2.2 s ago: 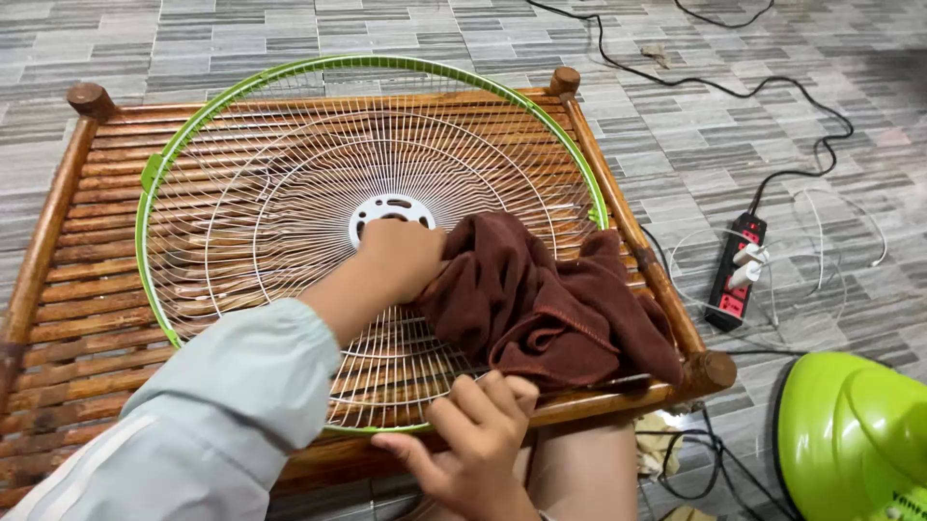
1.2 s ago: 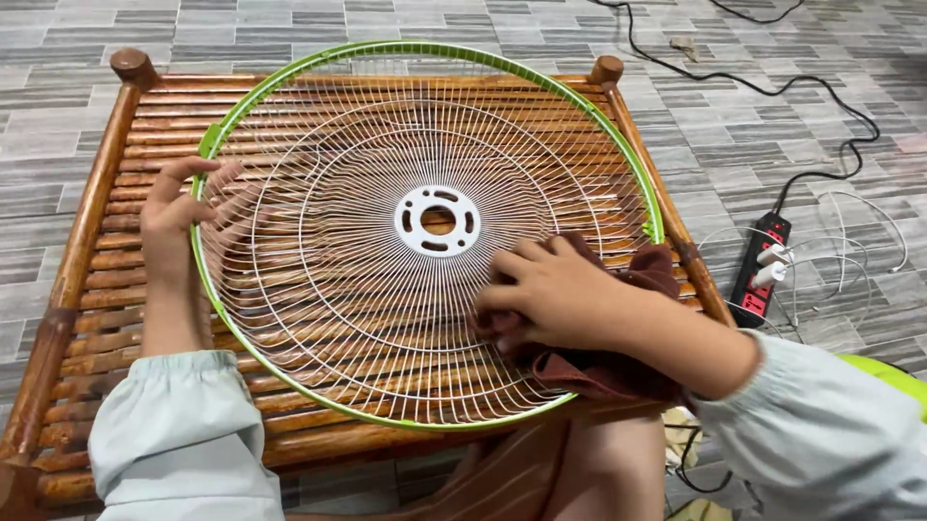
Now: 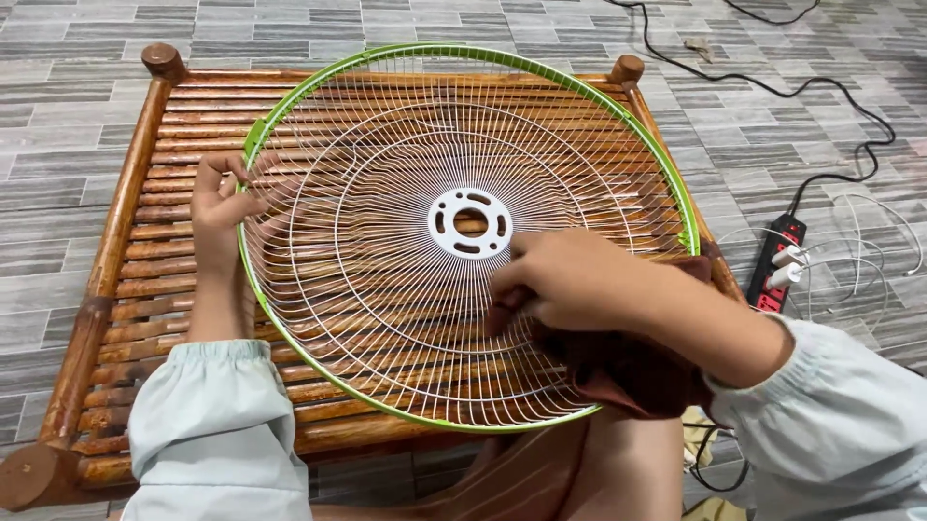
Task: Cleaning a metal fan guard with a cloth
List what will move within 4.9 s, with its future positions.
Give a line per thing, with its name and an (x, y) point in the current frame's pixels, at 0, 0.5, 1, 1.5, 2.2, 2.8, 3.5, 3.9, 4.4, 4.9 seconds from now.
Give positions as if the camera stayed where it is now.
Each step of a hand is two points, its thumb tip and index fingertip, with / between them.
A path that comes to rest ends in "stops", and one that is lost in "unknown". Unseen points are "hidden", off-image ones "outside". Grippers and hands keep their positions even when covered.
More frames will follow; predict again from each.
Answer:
dark brown cloth: (608, 355) (592, 296) (560, 381) (589, 310) (569, 395) (616, 329) (614, 318) stops
left hand: (267, 195)/(238, 171) (255, 205)/(237, 171) (260, 211)/(247, 192) (255, 213)/(241, 190) (249, 210)/(246, 207) (259, 218)/(254, 208) (257, 209)/(252, 206) (252, 208)/(247, 200) stops
right hand: (536, 307)/(505, 303) (433, 347)/(434, 328) (398, 391)/(387, 400) (438, 314)/(441, 314) (428, 430)/(411, 430) (437, 346)/(426, 333) (449, 416)/(410, 413) (434, 381)/(423, 384) (434, 410)/(409, 409) (442, 411)/(419, 402)

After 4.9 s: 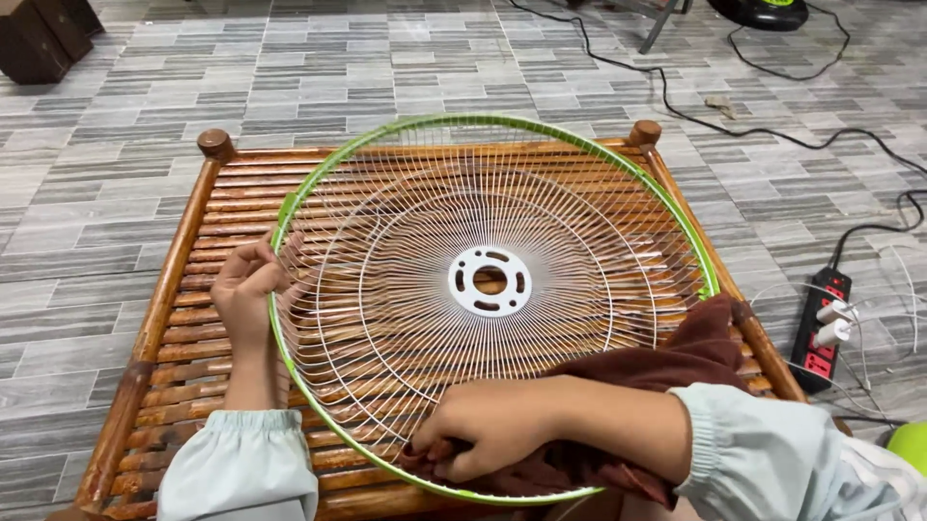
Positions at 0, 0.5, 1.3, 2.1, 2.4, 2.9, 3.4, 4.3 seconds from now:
green-rimmed wire fan guard: (490, 281) (489, 282) (489, 279) (487, 272) (484, 273) (486, 271) (484, 269) (471, 268)
dark brown cloth: (630, 373) (623, 367) (628, 372) (622, 351) (616, 360) (621, 347) (576, 422) (610, 350)
left hand: (282, 276)/(274, 266) (281, 276)/(272, 261) (285, 275)/(276, 262) (276, 270)/(274, 251) (278, 267)/(274, 250) (279, 274)/(272, 253) (285, 266)/(274, 253) (328, 300)/(251, 272)
right hand: (458, 475)/(435, 465) (454, 351)/(461, 353) (470, 470)/(450, 469) (467, 467)/(434, 472) (461, 464)/(435, 458) (472, 367)/(466, 352) (463, 464)/(473, 477) (456, 415)/(453, 404)

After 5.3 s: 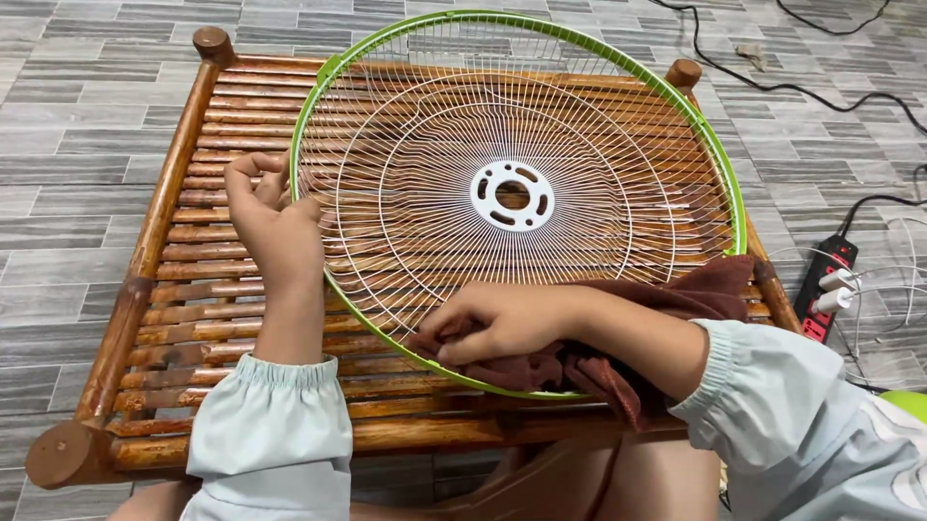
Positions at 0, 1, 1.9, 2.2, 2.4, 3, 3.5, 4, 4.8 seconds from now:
dark brown cloth: (608, 355) (625, 297) (620, 301) (612, 277) (617, 277) (632, 293) (629, 269) (625, 295) (618, 293)
left hand: (313, 223)/(273, 167) (310, 221)/(275, 198) (308, 222)/(272, 205) (315, 227)/(275, 209) (310, 225)/(273, 206) (315, 228)/(274, 206) (320, 224)/(288, 210) (318, 221)/(283, 209) (318, 225)/(286, 216)
right hand: (443, 356)/(425, 368) (452, 367)/(431, 362) (453, 354)/(443, 345) (468, 295)/(460, 278) (465, 305)/(464, 297) (455, 363)/(437, 360) (475, 262)/(469, 249) (436, 356)/(437, 363) (455, 306)/(449, 308)

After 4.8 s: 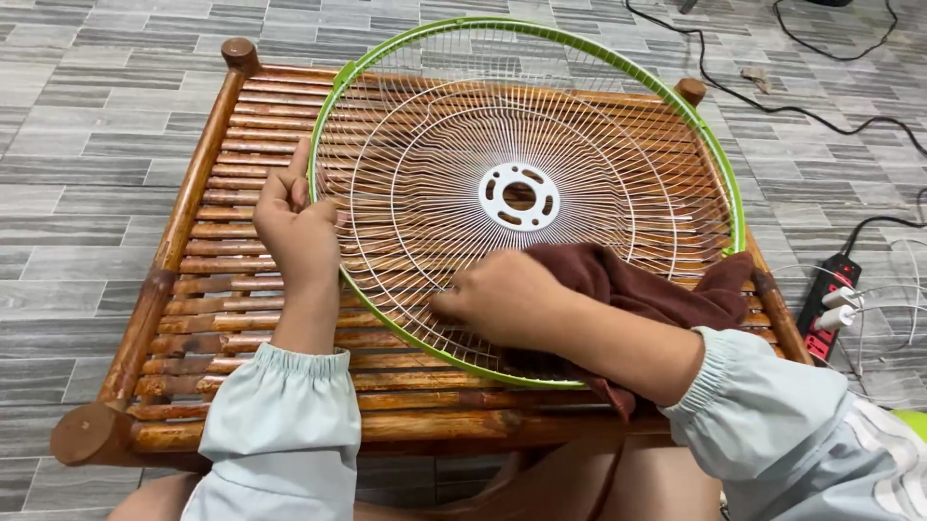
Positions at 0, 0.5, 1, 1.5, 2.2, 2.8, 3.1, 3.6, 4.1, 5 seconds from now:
dark brown cloth: (623, 289) (628, 289) (633, 298) (634, 286) (628, 299) (626, 291) (627, 284) (594, 352) (633, 296) (594, 355)
right hand: (463, 301)/(457, 303) (450, 345)/(440, 346) (441, 353)/(435, 354) (477, 266)/(470, 263) (445, 341)/(459, 354) (484, 279)/(479, 282) (475, 301)/(474, 294) (452, 345)/(466, 357) (463, 358)/(467, 357) (450, 349)/(458, 356)

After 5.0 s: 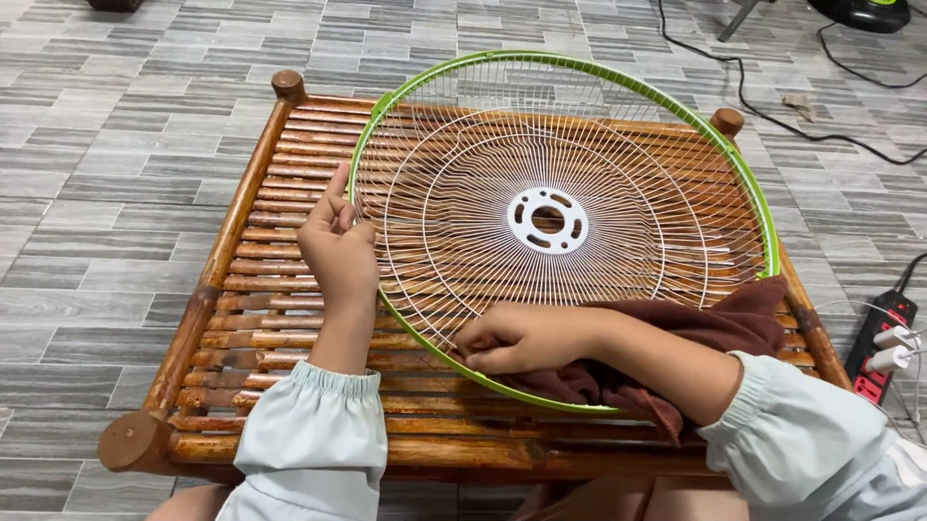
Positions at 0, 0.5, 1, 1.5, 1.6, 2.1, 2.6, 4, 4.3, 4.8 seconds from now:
dark brown cloth: (616, 379) (646, 314) (608, 373) (648, 317) (643, 316) (652, 314) (652, 320) (646, 312) stops
left hand: (364, 242)/(342, 238) (364, 243)/(344, 241) (358, 242)/(338, 239) (364, 240)/(342, 236) (363, 238)/(340, 235) (363, 237)/(340, 238) (361, 238)/(339, 239) (363, 237)/(345, 234) (359, 239)/(357, 216) (367, 244)/(368, 209)
right hand: (472, 366)/(480, 375) (499, 326)/(489, 318) (477, 364)/(489, 375) (479, 370)/(481, 359) (482, 355)/(475, 343) (471, 359)/(475, 359) (471, 362)/(474, 368) (473, 367)/(470, 357) (495, 308)/(488, 301) (475, 302)/(465, 297)

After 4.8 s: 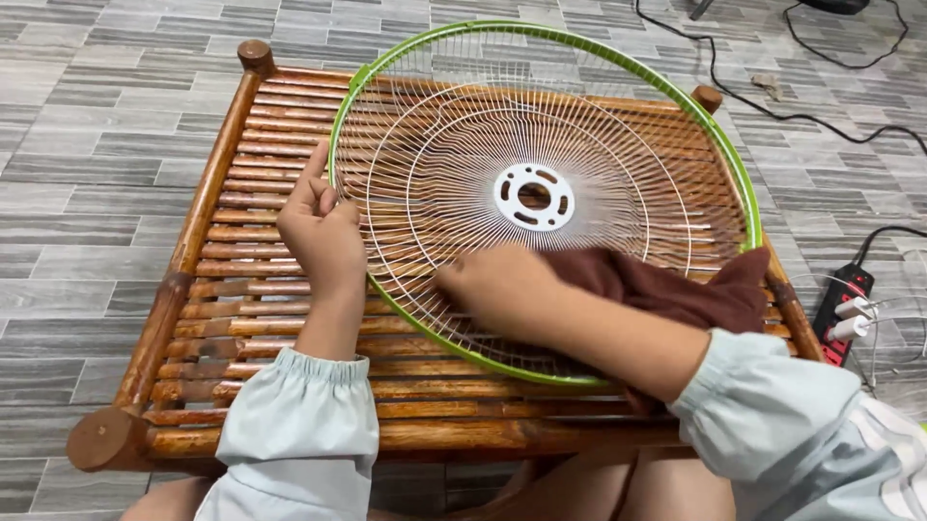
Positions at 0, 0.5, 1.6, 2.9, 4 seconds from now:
left hand: (351, 224)/(351, 188) (353, 236)/(345, 178) (357, 231)/(326, 232) (351, 230)/(325, 228) (353, 227)/(332, 227)
right hand: (464, 284)/(453, 280) (459, 277)/(449, 275) (411, 297)/(410, 307) (412, 293)/(414, 295) (444, 304)/(438, 295)

